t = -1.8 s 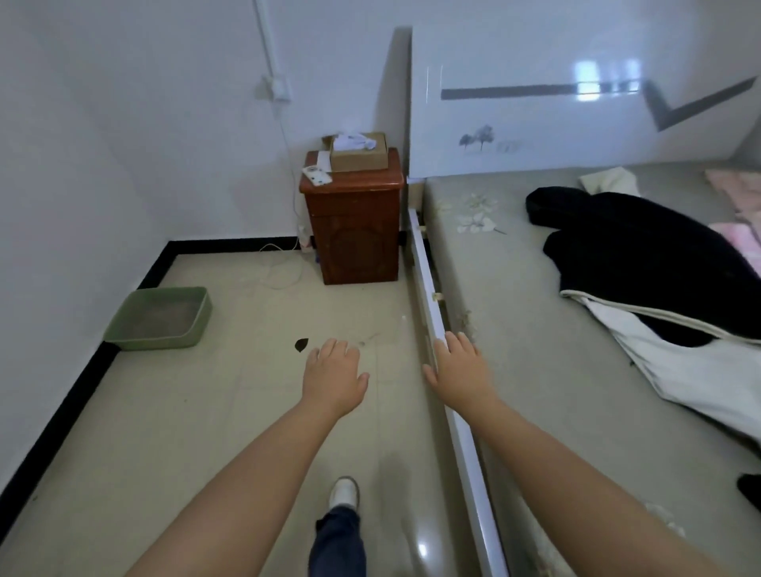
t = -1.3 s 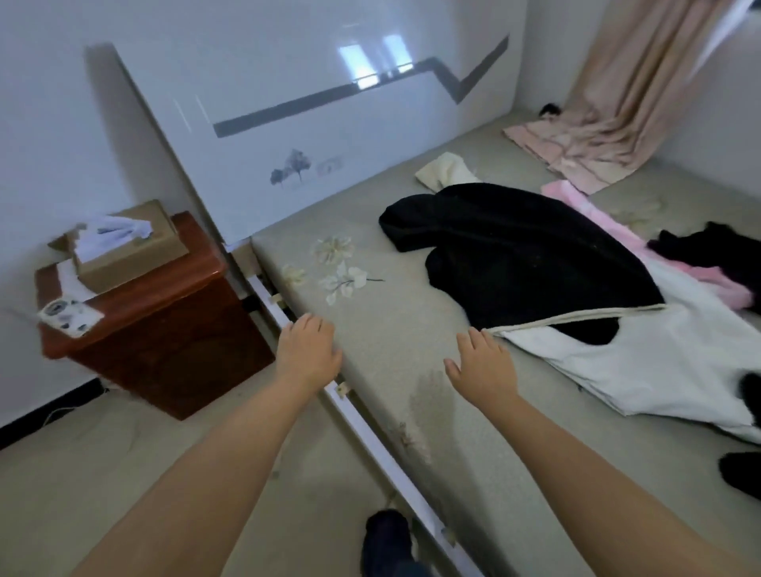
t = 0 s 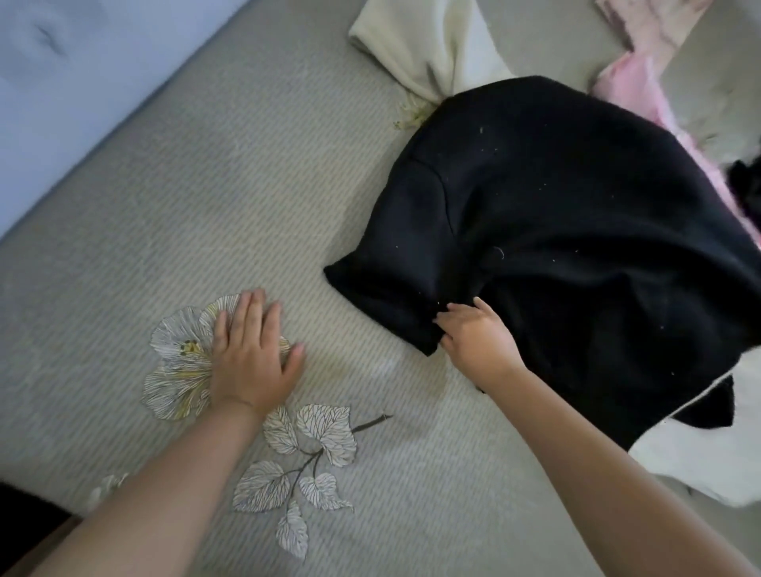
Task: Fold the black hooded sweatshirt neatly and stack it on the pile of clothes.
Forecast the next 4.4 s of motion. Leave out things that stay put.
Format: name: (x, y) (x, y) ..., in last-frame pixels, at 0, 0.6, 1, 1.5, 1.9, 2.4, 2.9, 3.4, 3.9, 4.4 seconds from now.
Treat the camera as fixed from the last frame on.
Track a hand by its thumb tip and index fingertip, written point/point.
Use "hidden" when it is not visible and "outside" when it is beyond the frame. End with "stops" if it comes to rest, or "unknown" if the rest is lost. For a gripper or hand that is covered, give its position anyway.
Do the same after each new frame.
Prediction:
black hoodie with cream hood: (571, 244) (558, 353) (586, 388) (588, 401) (607, 451) (669, 522) (628, 503) (678, 564) outside outside
left hand: (301, 343)/(269, 310) (508, 517)/(499, 466) outside/(441, 532) outside/(374, 510) outside/(471, 562) outside outside outside unknown
right hand: (436, 325)/(426, 308) outside outside/(544, 542) (534, 545)/(530, 542) outside outside outside outside unknown

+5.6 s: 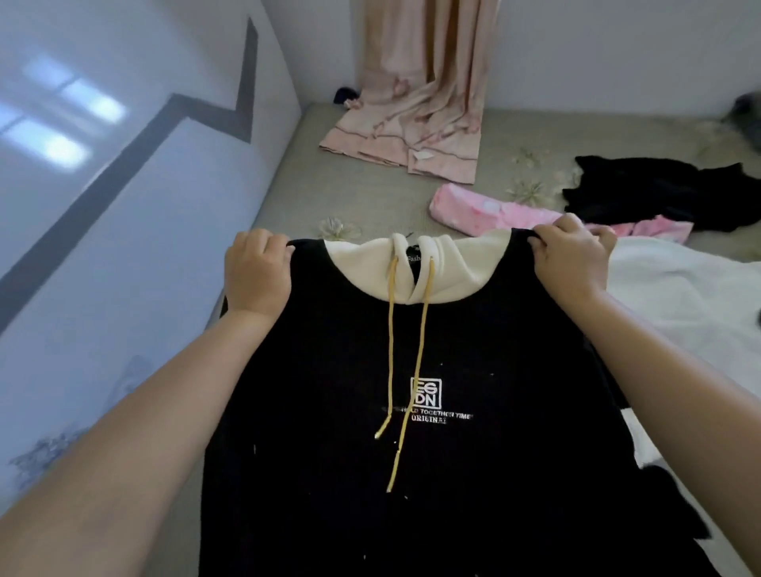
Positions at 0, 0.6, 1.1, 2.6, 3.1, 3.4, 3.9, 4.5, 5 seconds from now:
black hoodie with cream hood: (410, 458) (402, 453) (405, 431) (406, 388) (405, 424) (403, 430) (401, 443) (378, 453) (371, 463)
left hand: (277, 248)/(276, 248) (358, 413)/(347, 384) (359, 334)/(342, 314) (359, 326)/(343, 325) (357, 336)/(342, 316) (358, 337)/(344, 317) (291, 444)/(270, 407) outside (285, 454)/(279, 433)
right hand: (541, 233)/(539, 228) (434, 432)/(439, 402) (421, 294)/(424, 285) (427, 232)/(450, 215) (392, 382)/(403, 358) (395, 380)/(404, 357) (397, 376)/(406, 354) (255, 575)/(275, 576) (407, 425)/(407, 428)

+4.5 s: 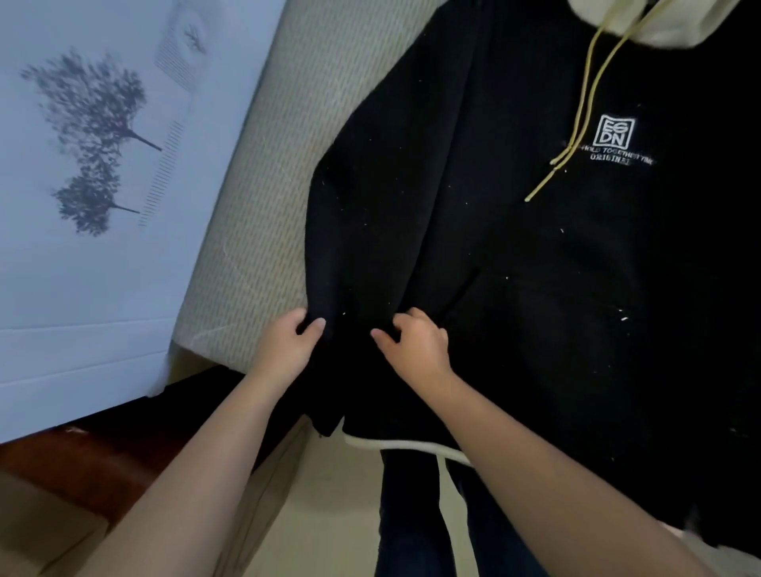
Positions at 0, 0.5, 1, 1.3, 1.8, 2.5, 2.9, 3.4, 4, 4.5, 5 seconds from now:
black hoodie with cream hood: (559, 232) (594, 235) (590, 245) (579, 241) (584, 208) (554, 218) (569, 223) (626, 240) (659, 254) outside (572, 230)
left hand: (318, 316)/(323, 326) (435, 197)/(421, 169) (504, 86)/(525, 61) (476, 99)/(482, 94) outside (490, 113)/(477, 63) (453, 131)/(496, 98) (623, 224)/(645, 172) (669, 316)/(692, 267) outside (387, 139)/(357, 89)
right hand: (371, 325)/(387, 331) (722, 181)/(728, 185) (692, 257)/(709, 244) (726, 238)/(716, 240) outside (674, 165)/(700, 123) (723, 224)/(721, 192) outside outside unknown

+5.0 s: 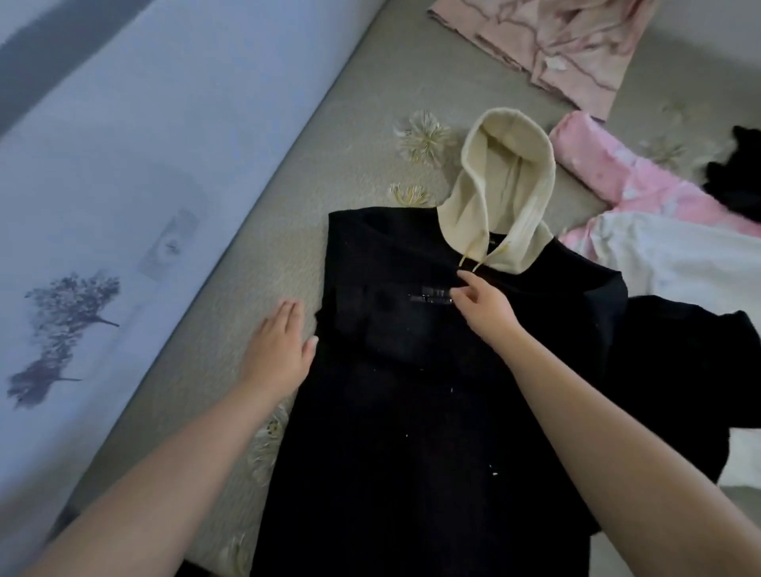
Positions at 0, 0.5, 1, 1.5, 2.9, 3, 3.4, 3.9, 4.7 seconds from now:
black hoodie with cream hood: (446, 404) (452, 395) (449, 390) (453, 394) (459, 389) (457, 386) (460, 380) (459, 371) (472, 343)
left hand: (311, 331)/(293, 293) (369, 292)/(368, 272) (357, 299)/(375, 261) (402, 329)/(403, 296) (400, 303)/(426, 278) (389, 304)/(418, 284) (427, 289)/(419, 269) (424, 260)/(414, 234) (431, 253)/(414, 232)
right hand: (446, 288)/(456, 268) (585, 386)/(587, 344) (540, 398)/(543, 352) (582, 401)/(584, 361) (515, 332)/(525, 312) (520, 332)/(526, 312) (518, 332)/(524, 314) (518, 311)/(524, 313) (548, 259)/(538, 233)

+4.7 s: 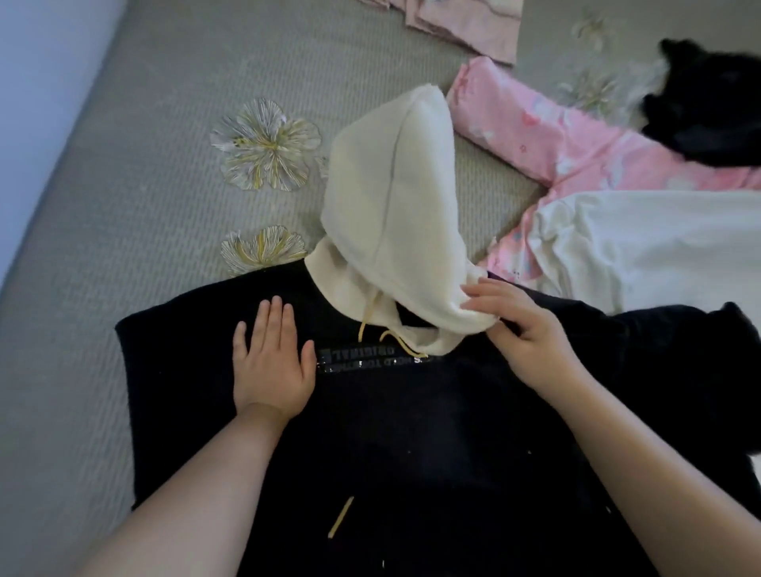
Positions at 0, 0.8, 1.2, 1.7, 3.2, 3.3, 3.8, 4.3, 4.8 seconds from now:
black hoodie with cream hood: (392, 500) (390, 575) outside outside outside outside outside outside outside
left hand: (310, 334)/(281, 299) (378, 575)/(371, 507) outside outside unknown
right hand: (480, 320)/(455, 290) outside outside outside outside outside (537, 497)/(530, 427) outside/(413, 521) (567, 436)/(558, 427)

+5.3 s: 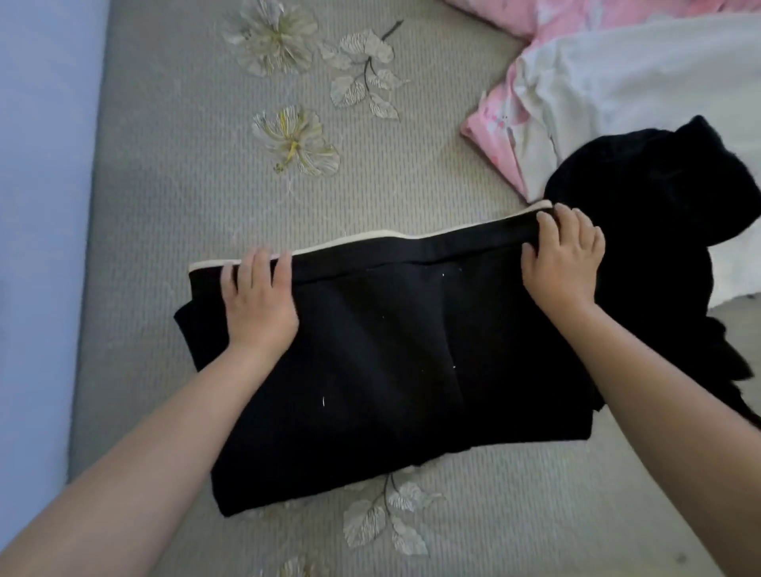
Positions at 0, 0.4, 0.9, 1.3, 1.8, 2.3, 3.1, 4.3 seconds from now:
black hoodie with cream hood: (392, 351) (387, 352) (407, 362) (428, 368) (436, 360) (510, 489) (576, 443) outside
left hand: (275, 293)/(273, 251) (338, 515)/(340, 433) (306, 468)/(323, 412) (385, 473)/(373, 398) (280, 450)/(288, 409) (314, 488)/(360, 453) (475, 476)/(539, 450) outside
right hand: (528, 248)/(546, 218) (566, 427)/(570, 438) (610, 413)/(612, 413) (543, 433)/(580, 403) (365, 453)/(424, 461) outside/(637, 549) outside/(548, 575) outside

